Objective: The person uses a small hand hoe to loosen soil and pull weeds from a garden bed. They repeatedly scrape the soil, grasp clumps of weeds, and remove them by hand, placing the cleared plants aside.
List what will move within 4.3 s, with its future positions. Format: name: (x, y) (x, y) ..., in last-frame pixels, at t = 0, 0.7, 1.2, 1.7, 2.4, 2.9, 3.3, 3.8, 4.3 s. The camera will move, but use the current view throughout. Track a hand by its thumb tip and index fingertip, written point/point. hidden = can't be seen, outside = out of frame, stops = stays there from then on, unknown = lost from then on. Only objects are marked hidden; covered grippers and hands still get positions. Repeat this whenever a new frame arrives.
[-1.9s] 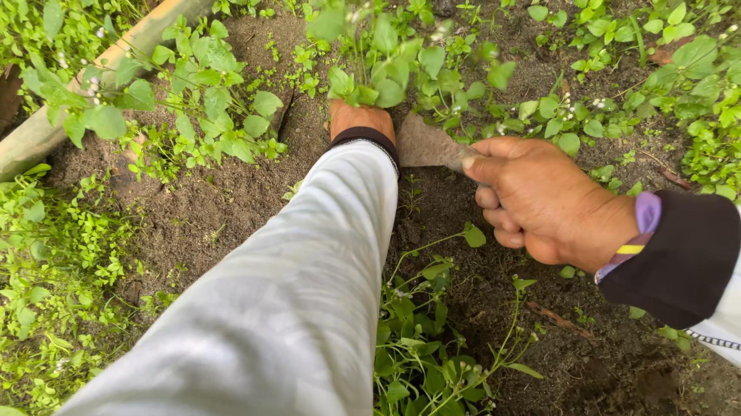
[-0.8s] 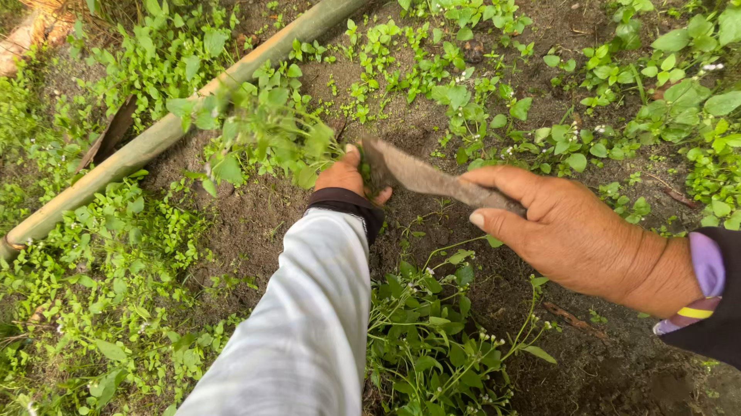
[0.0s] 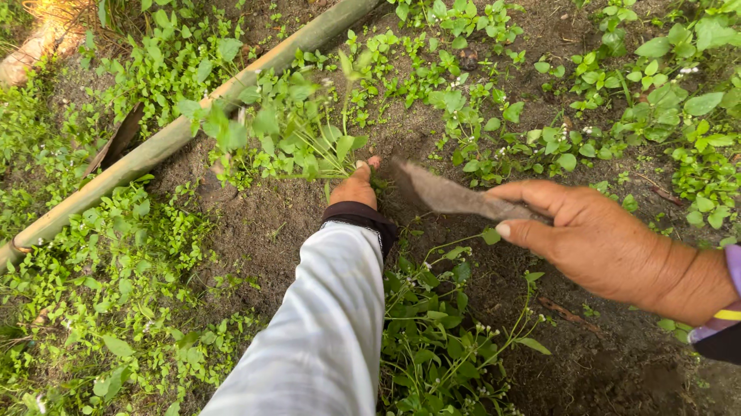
small metal hand hoe: (465, 201) (523, 215) (515, 208) (507, 189) (505, 192) (478, 207) (521, 219) (614, 232) (600, 225)
bunch of leafy green weeds: (313, 133) (408, 133) (445, 133) (442, 113) (424, 115) (360, 145) (381, 145) (444, 135) (512, 128)
left hand: (363, 162)/(380, 165) (435, 185)/(426, 185) (446, 174)/(432, 175) (446, 165)/(428, 149) (440, 148)/(426, 152) (388, 176)/(388, 179) (410, 178)/(422, 191) (457, 189)/(457, 178) (529, 194)/(501, 170)
right hand: (500, 234)/(486, 210) (556, 220)/(558, 224) (540, 214)/(530, 216) (529, 196)/(532, 202) (516, 210)/(508, 195) (514, 245)/(491, 207) (548, 253)/(525, 219) (662, 238)/(665, 249) (642, 239)/(652, 251)

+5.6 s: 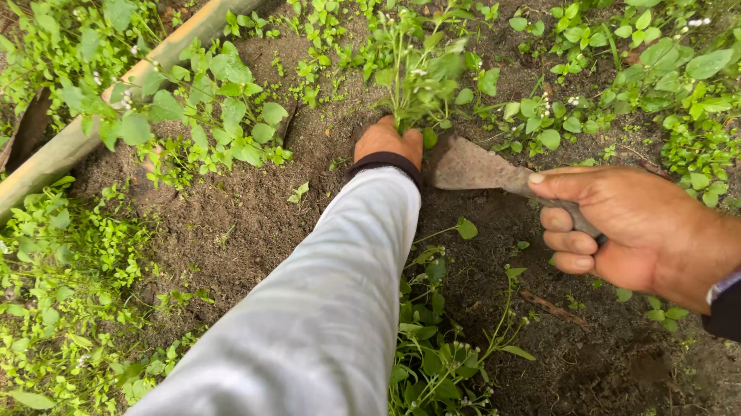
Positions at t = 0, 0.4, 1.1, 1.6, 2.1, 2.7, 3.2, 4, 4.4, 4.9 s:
small metal hand hoe: (507, 176) (499, 170) (511, 145) (503, 135) (492, 177) (478, 173) (537, 210) (615, 192) (629, 192) (578, 189)
bunch of leafy green weeds: (417, 81) (440, 82) (409, 62) (435, 57) (369, 83) (303, 110) (385, 109) (467, 100) (556, 79) (467, 92)
left hand: (411, 130)/(397, 127) (430, 139)/(418, 126) (437, 121)/(385, 90) (436, 101)/(424, 95) (389, 122)/(387, 129) (345, 132)/(359, 141) (406, 138)/(418, 155) (498, 168)/(453, 142) (548, 139)/(525, 126) (472, 134)/(459, 136)
right hand: (535, 182)/(543, 193) (523, 177)/(523, 191) (535, 155)/(548, 169) (526, 146)/(536, 157) (515, 208)/(511, 184) (517, 223)/(494, 173) (579, 249)/(553, 206) (649, 202)/(672, 221) (654, 202)/(660, 215) (615, 219)/(604, 196)

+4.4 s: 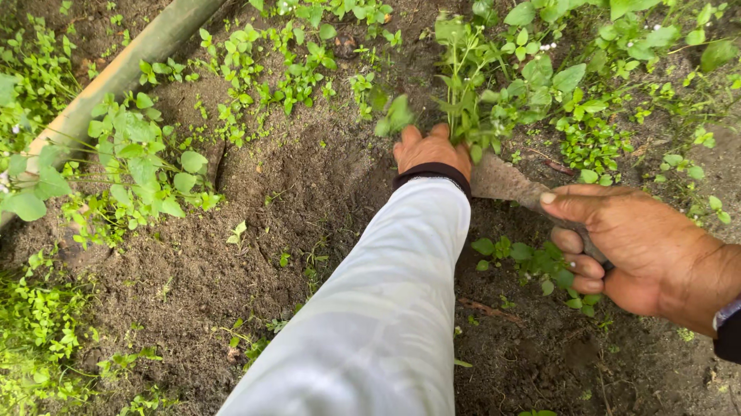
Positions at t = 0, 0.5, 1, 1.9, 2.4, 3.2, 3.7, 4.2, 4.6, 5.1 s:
small metal hand hoe: (527, 193) (488, 192) (497, 190) (519, 166) (481, 175) (400, 179) (396, 185) (380, 208) (368, 199) (325, 205)
bunch of leafy green weeds: (465, 92) (394, 107) (318, 116) (435, 84) (376, 99) (261, 134) (252, 133) (248, 130) (228, 127) (217, 118)
left hand: (465, 147)/(446, 135) (402, 146)/(393, 147) (335, 148)/(328, 168) (435, 137)/(421, 114) (386, 135)/(380, 142) (291, 150)/(304, 168) (282, 145)/(297, 168) (270, 142)/(286, 156) (251, 145)/(269, 169) (227, 138)/(254, 158)
right hand: (546, 201)/(553, 212) (516, 218)/(513, 197) (530, 210)/(523, 211) (551, 180)/(540, 186) (510, 203)/(509, 182) (443, 230)/(433, 191) (444, 228)/(427, 189) (434, 243)/(412, 205) (415, 235)/(393, 197) (373, 237)/(349, 193)

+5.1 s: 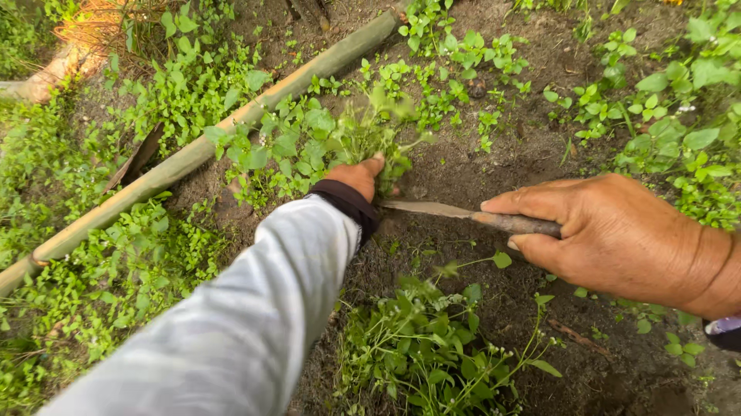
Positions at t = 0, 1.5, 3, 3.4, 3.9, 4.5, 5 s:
small metal hand hoe: (465, 214) (428, 239) (396, 230) (390, 258) (409, 268) (380, 233) (365, 232)
bunch of leafy green weeds: (373, 134) (412, 144) (317, 155) (324, 157) (313, 161) (331, 165) (365, 155)
left hand: (377, 150)/(388, 170) (415, 204)/(393, 179) (349, 182)/(349, 193) (356, 181)/(362, 186) (338, 195)/(342, 194) (353, 202)/(330, 192) (350, 207)/(348, 188)
right hand: (506, 247)/(487, 209) (447, 248)/(453, 262) (425, 276)/(422, 234) (426, 301)/(411, 263) (418, 287)/(415, 268) (390, 239)/(393, 246) (372, 238)/(379, 243)

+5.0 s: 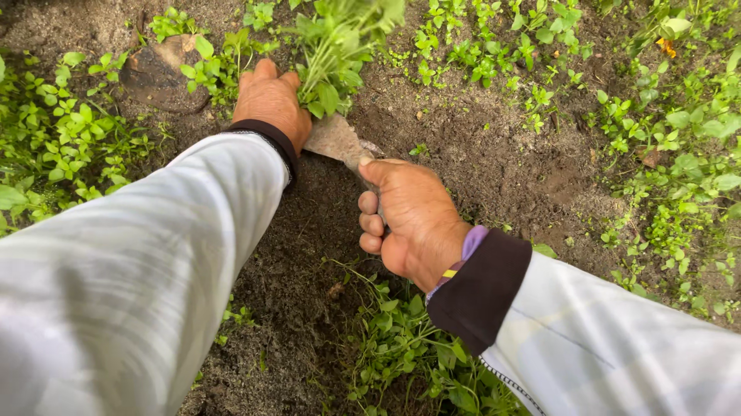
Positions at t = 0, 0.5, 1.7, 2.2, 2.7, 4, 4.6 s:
small metal hand hoe: (353, 155) (397, 161) (378, 139) (393, 137) (334, 133) (320, 121) (341, 140)
bunch of leafy green weeds: (336, 52) (278, 33) (336, 12) (191, 3) (210, 14) (188, 8) (239, 14)
left hand: (296, 115)/(297, 89) (284, 71)/(280, 61) (328, 98)/(318, 86) (239, 77)/(216, 64) (247, 68)/(210, 56) (231, 74)/(221, 78) (262, 73)/(254, 80)
right hand: (362, 165)/(367, 174) (413, 181)/(407, 183) (384, 159)/(376, 160) (408, 157)/(406, 160) (354, 145)/(351, 154) (351, 184)/(350, 150) (377, 194)/(372, 149)

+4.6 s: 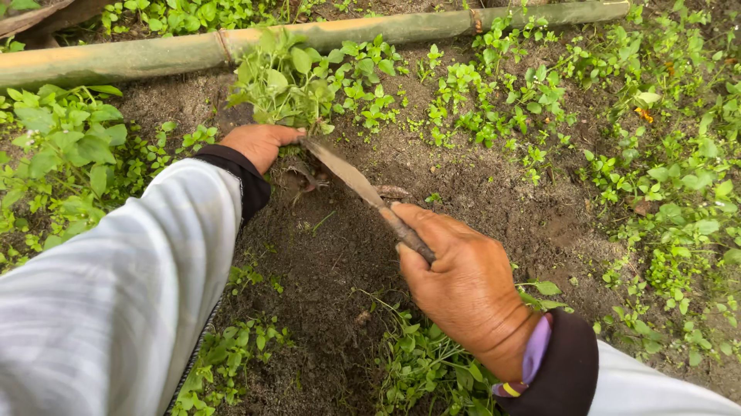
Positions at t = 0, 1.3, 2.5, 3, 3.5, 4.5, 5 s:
small metal hand hoe: (370, 196) (363, 257) (383, 325) (378, 322) (367, 344) (412, 357) (424, 329)
bunch of leafy green weeds: (284, 88) (227, 126) (184, 269) (170, 273) (164, 283) (218, 268) (216, 267)
left hand: (300, 134)/(291, 139) (275, 186)/(270, 189) (256, 284)/(254, 296) (229, 287)/(246, 289) (214, 292)/(243, 287) (261, 292)/(275, 284) (268, 289)/(272, 283)
right hand: (401, 244)/(397, 205) (402, 303)/(395, 265) (425, 353)/(409, 323) (407, 352)/(397, 320) (408, 368)/(394, 331) (466, 385)/(440, 343) (472, 363)/(445, 320)

